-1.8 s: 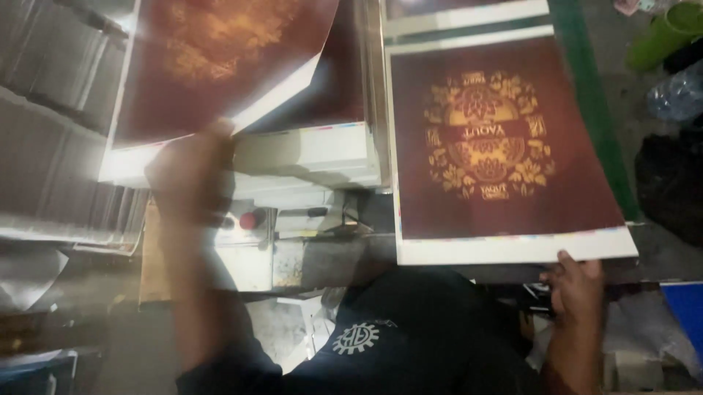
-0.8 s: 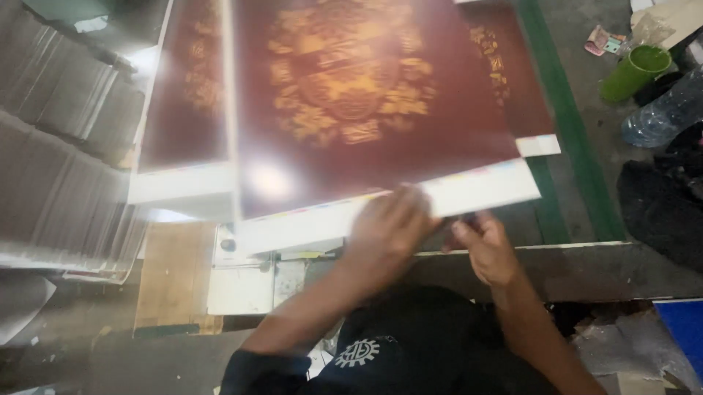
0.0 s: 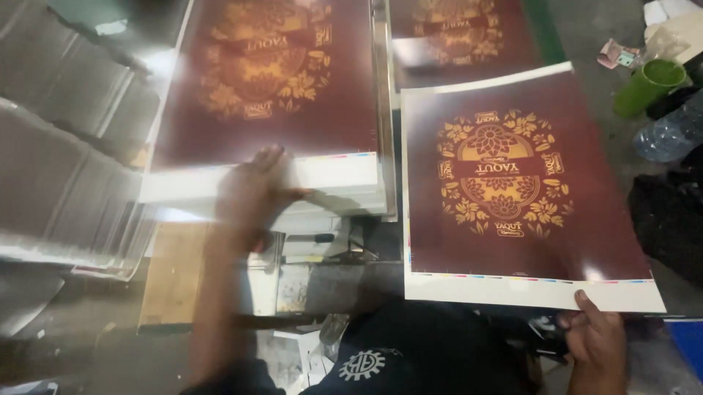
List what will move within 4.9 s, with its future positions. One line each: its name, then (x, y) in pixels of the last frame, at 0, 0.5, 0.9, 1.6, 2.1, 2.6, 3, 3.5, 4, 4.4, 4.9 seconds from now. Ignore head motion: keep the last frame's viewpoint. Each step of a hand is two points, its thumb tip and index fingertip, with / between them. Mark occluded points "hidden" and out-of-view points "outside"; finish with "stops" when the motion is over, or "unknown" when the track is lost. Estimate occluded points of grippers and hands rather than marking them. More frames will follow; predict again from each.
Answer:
maroon and gold printed sheet: (505, 176) (485, 173) (477, 122) (503, 69) (503, 69) (503, 69) hidden hidden hidden hidden hidden
maroon and gold printed sheet: (269, 55) (283, 74) (285, 70) (346, 65) (428, 90) (495, 153) (478, 133) (475, 89) (475, 89) hidden hidden
maroon and gold printed sheet: hidden hidden hidden (212, 115) (212, 115) (285, 80) (290, 74) (302, 65) (413, 61) (473, 123) (487, 166)
maroon and gold printed sheet: hidden hidden hidden hidden hidden hidden hidden hidden (239, 63) (239, 63) (276, 78)
left hand: (307, 195)/(280, 155) (291, 178)/(284, 171) (303, 200)/(298, 190) (404, 191)/(390, 173) (378, 235)/(365, 204) (293, 189)/(285, 172) (286, 184)/(284, 169) (299, 181)/(296, 170) (437, 239)/(424, 206) (310, 194)/(279, 149) (276, 176)/(275, 166)
right hand: (580, 295)/(590, 285) (561, 278)/(567, 265) (542, 199)/(538, 197) (470, 217)/(466, 190) (541, 240)/(543, 225) (585, 293)/(589, 277) (551, 233)/(554, 220) (510, 212)/(513, 203) (494, 208)/(486, 194) (558, 263)/(562, 250) (567, 285)/(572, 270)

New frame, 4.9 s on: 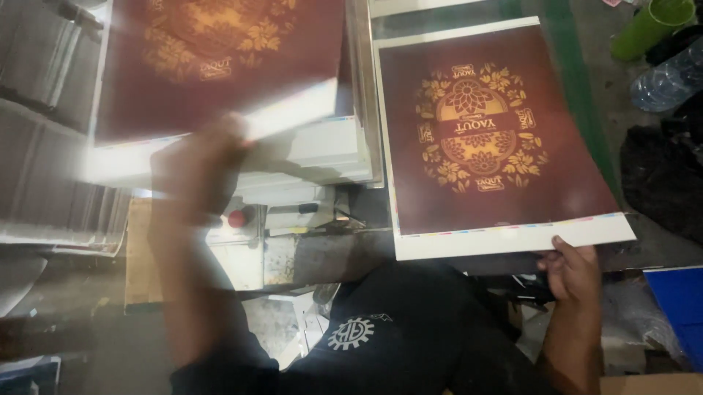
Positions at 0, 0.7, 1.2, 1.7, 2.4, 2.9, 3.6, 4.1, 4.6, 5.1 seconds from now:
maroon and gold printed sheet: (479, 127) (504, 3) (504, 3) (504, 3) hidden hidden hidden hidden hidden hidden
maroon and gold printed sheet: (222, 27) (214, 4) (306, 27) (431, 65) (464, 103) (458, 44) (458, 44) (458, 44) hidden hidden
maroon and gold printed sheet: hidden hidden (141, 48) (141, 48) (218, 35) (211, 8) (392, 27) (483, 123) (466, 85) (466, 38)
maroon and gold printed sheet: hidden hidden hidden hidden hidden hidden (191, 15) (191, 15) (219, 22) (230, 19)
left hand: (243, 147)/(240, 136) (235, 120)/(225, 111) (435, 193)/(418, 163) (270, 165)/(238, 115) (248, 153)/(245, 136) (232, 121)/(226, 112) (372, 213)/(357, 178) (301, 168)/(260, 117) (275, 156)/(262, 148) (369, 157)/(351, 138)
right hand: (556, 238)/(563, 223) (515, 168)/(526, 160) (461, 167)/(457, 163) (556, 214)/(561, 205) (548, 207)/(556, 191) (518, 162)/(530, 154) (517, 181)/(521, 161) (567, 236)/(574, 224) (545, 173)/(548, 165) (480, 184)/(480, 162)

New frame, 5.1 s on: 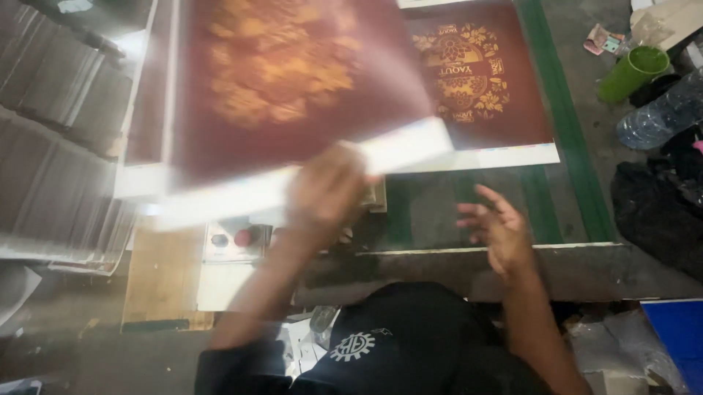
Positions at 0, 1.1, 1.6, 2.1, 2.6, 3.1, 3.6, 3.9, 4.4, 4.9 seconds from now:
maroon and gold printed sheet: (283, 57) (484, 151) (467, 122) (466, 79) (466, 79) (466, 79) hidden hidden hidden hidden
maroon and gold printed sheet: (148, 88) (148, 88) (252, 51) (259, 32) (357, 60) (462, 124) (471, 149) (464, 115) (473, 65) (473, 65)
maroon and gold printed sheet: hidden hidden hidden hidden (250, 57) (250, 57) (250, 57) (252, 64) (295, 54) (394, 69)
left hand: (376, 177)/(359, 159) (306, 180)/(274, 151) (290, 190)/(268, 179) (290, 138)/(277, 129) (451, 252)/(442, 215) (308, 191)/(268, 143) (293, 188)/(267, 167) (277, 186)/(259, 184) (365, 171)/(345, 157) (426, 260)/(413, 218)
right hand: (479, 208)/(478, 188) (579, 271)/(586, 257) (544, 218)/(549, 205) (501, 218)/(503, 204) (473, 199)/(466, 183) (552, 256)/(561, 239) (546, 258)/(558, 241) (531, 207)/(542, 193) (476, 204)/(474, 186) (503, 206)/(507, 194)

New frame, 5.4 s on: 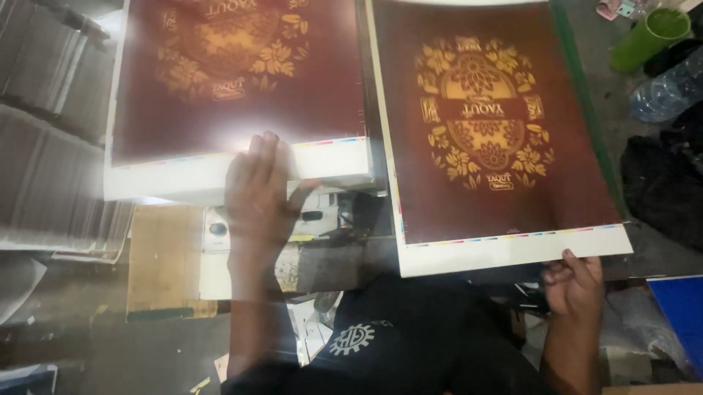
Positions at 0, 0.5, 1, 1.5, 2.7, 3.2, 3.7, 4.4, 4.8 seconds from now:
maroon and gold printed sheet: (483, 114) (478, 120) (479, 63) (479, 63) hidden hidden hidden hidden hidden
maroon and gold printed sheet: (233, 38) (233, 38) (245, 22) (362, 43) (476, 122) (518, 29) (518, 29) (518, 29) hidden
maroon and gold printed sheet: hidden hidden hidden (164, 54) (244, 47) (239, 38) (318, 32) (471, 90) (474, 127)
maroon and gold printed sheet: hidden hidden hidden hidden hidden hidden (156, 79) (156, 79) (255, 55)
left hand: (319, 184)/(278, 140) (304, 185)/(279, 154) (261, 142)/(254, 131) (445, 213)/(438, 184) (297, 187)/(270, 160) (264, 188)/(273, 165) (391, 164)/(376, 142) (328, 201)/(292, 151) (266, 175)/(276, 156)
right hand: (565, 251)/(572, 242) (547, 224)/(555, 211) (518, 195)/(526, 183) (454, 186)/(443, 171) (554, 232)/(564, 215) (534, 166)/(547, 160) (467, 182)/(459, 158) (555, 238)/(564, 222) (550, 239)/(559, 221)

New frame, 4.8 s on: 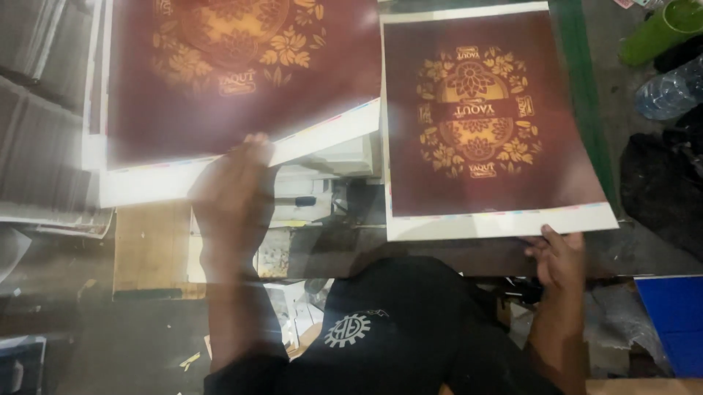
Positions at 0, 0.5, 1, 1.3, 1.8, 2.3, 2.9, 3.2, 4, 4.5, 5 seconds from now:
maroon and gold printed sheet: (475, 114) (467, 54) (467, 54) hidden hidden hidden hidden hidden hidden hidden hidden
maroon and gold printed sheet: (236, 33) (231, 32) (370, 12) (449, 27) (493, 111) (475, 95) (484, 42) (484, 42) (484, 42) hidden hidden
maroon and gold printed sheet: hidden hidden (211, 11) (211, 11) (211, 11) (211, 11) (255, 16) (367, 25) (498, 126) (478, 99) (419, 117)
maroon and gold printed sheet: hidden hidden hidden hidden hidden hidden (104, 66) (104, 66) (104, 66) (219, 9) (118, 61)
left hand: (255, 163)/(265, 144) (262, 167)/(261, 147) (431, 196)/(432, 165) (392, 215)/(375, 176) (299, 164)/(257, 121) (259, 168)/(284, 160) (336, 130)/(326, 121) (450, 217)/(456, 189) (285, 170)/(261, 115) (273, 135)/(269, 114) (323, 143)/(305, 127)
right hand: (546, 227)/(556, 209) (529, 165)/(534, 156) (479, 185)/(463, 183) (529, 186)/(538, 164) (572, 238)/(579, 221) (535, 191)/(538, 181) (499, 181)/(500, 161) (479, 178)/(477, 152) (581, 241)/(591, 223) (548, 186)/(555, 176) (522, 176)/(522, 163)

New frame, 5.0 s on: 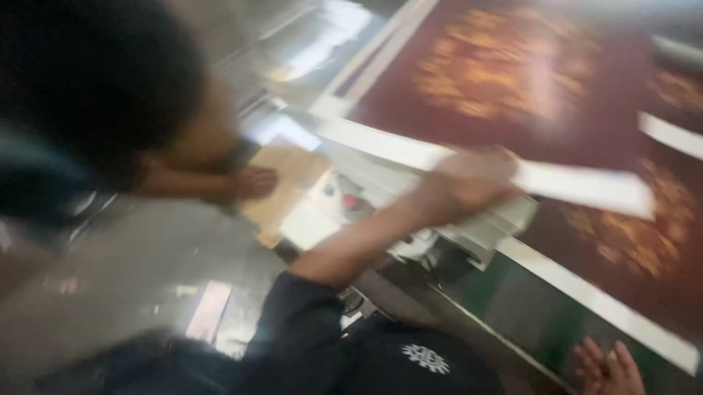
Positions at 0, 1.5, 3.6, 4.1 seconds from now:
maroon and gold printed sheet: (507, 66) (619, 245) (667, 80) (667, 80)
maroon and gold printed sheet: hidden (455, 58) hidden (648, 183)
left hand: (517, 194)/(514, 175) (458, 172)/(459, 130) (466, 179)/(467, 137) (449, 157)/(441, 149)
right hand: (618, 358)/(623, 347) outside unknown

